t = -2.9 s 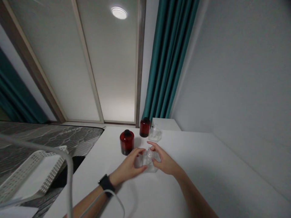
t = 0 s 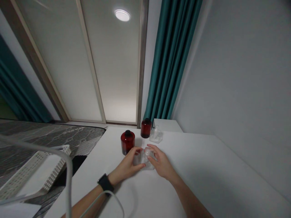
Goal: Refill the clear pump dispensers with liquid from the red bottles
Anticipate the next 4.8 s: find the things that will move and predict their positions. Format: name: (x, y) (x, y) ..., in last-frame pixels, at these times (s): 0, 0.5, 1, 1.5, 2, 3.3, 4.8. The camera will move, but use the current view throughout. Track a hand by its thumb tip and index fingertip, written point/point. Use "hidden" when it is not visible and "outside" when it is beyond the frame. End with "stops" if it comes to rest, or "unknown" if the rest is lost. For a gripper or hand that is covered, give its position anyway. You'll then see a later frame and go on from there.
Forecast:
red bottle with black cap: (128, 142) (128, 142) (128, 142) (128, 142) (127, 143) (118, 131) (110, 124)
left hand: (144, 164)/(143, 151) (144, 163)/(143, 150) (144, 162)/(144, 149) (139, 155)/(142, 150) (127, 134)/(125, 130) (109, 141)/(112, 140) (117, 142)/(116, 135)
right hand: (147, 157)/(146, 146) (147, 157)/(146, 147) (147, 155)/(147, 145) (149, 153)/(149, 143) (153, 146)/(148, 141) (119, 123)/(117, 122) (115, 119)/(112, 117)

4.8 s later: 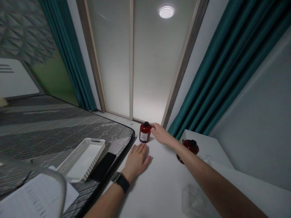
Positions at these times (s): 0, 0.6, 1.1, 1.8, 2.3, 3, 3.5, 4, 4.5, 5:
red bottle with black cap: (188, 151) (187, 152) (183, 152) (166, 147) (165, 147) (156, 137) stops
left hand: (150, 156)/(149, 147) (170, 162)/(172, 159) (175, 157)/(174, 145) (149, 154)/(148, 152) (142, 144)/(140, 135) (142, 143)/(141, 136) (141, 142)/(139, 135) (141, 142)/(139, 136) (141, 143)/(139, 136) (140, 142)/(138, 138)
right hand: (151, 129)/(149, 125) (188, 141)/(182, 137) (182, 141)/(183, 141) (178, 143)/(174, 138) (166, 159)/(166, 147) (156, 148)/(156, 136) (155, 147)/(155, 136) (155, 147)/(154, 136) (154, 147)/(154, 136) (157, 149)/(157, 133)

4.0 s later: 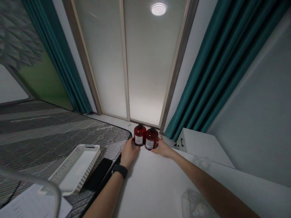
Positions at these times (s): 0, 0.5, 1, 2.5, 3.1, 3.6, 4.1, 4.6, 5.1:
clear square pump dispenser: (196, 206) (196, 206) (196, 206) (184, 198) (181, 188) (176, 184) (174, 182) (162, 175) (135, 152)
clear square pump dispenser: (202, 165) (202, 165) (202, 165) (202, 165) (203, 171) (203, 184) (196, 190) (182, 187) (150, 158)
left hand: (137, 146)/(135, 139) (137, 146)/(135, 139) (136, 146)/(134, 142) (178, 209)/(184, 183) (178, 195)/(177, 178) (168, 192)/(175, 172) (168, 191)/(174, 169) (165, 187)/(164, 165) (139, 159)/(133, 146)
right hand: (152, 151)/(151, 138) (151, 150)/(150, 139) (154, 152)/(153, 135) (212, 189)/(206, 182) (208, 184)/(207, 169) (204, 191)/(203, 180) (198, 200)/(197, 188) (182, 195)/(183, 185) (152, 164)/(153, 158)

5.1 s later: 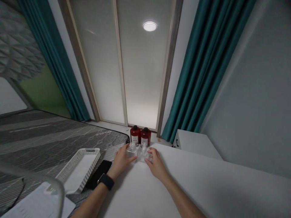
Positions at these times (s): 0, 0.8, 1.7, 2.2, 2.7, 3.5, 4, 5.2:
left hand: (135, 157)/(130, 145) (133, 155)/(129, 148) (132, 156)/(129, 146) (127, 155)/(127, 150) (127, 154)/(127, 151) (138, 158)/(138, 156) (166, 188)/(170, 188) (164, 188)/(167, 192)
right hand: (147, 160)/(147, 153) (143, 155)/(143, 149) (144, 157)/(143, 148) (145, 157)/(144, 148) (145, 157)/(145, 148) (153, 167)/(153, 155) (179, 191)/(173, 183) (177, 207)/(168, 195)

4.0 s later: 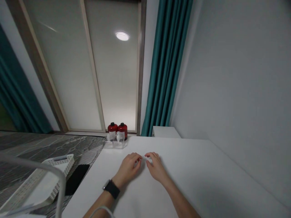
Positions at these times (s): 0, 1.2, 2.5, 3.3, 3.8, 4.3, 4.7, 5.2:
left hand: (139, 161)/(142, 162) (138, 164)/(141, 166) (139, 166)/(142, 166) (138, 166)/(142, 166) (138, 168)/(142, 167) (123, 155)/(126, 155) (117, 154)/(118, 147) (116, 153)/(115, 145)
right hand: (148, 162)/(144, 158) (148, 173)/(142, 168) (147, 173)/(141, 167) (147, 173)/(141, 167) (147, 173)/(142, 168) (148, 172)/(142, 169) (144, 174)/(137, 170) (121, 146)/(122, 137)

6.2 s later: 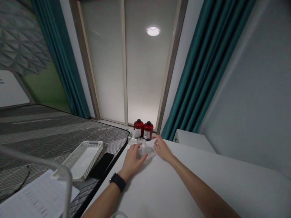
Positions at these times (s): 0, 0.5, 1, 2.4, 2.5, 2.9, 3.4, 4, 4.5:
red bottle with black cap: (148, 131) (148, 131) (151, 135) (203, 170) (206, 168) (210, 170) stops
clear square pump dispenser: (145, 151) (141, 148) (143, 149) (184, 174) (183, 175) (182, 177) (183, 180) (185, 183) (185, 184)
left hand: (146, 154)/(143, 145) (141, 149)/(138, 142) (144, 151)/(141, 143) (178, 176)/(181, 160) (178, 178)/(180, 163) (177, 180)/(179, 166) (180, 178)/(180, 168) (181, 178)/(185, 174) (182, 178)/(184, 177)
right hand: (156, 146)/(151, 138) (146, 126)/(150, 121) (148, 131)/(151, 125) (201, 165)/(205, 152) (203, 163)/(208, 152) (214, 170)/(217, 158) (181, 188)/(182, 164) (181, 193)/(179, 169) (179, 195)/(180, 172)

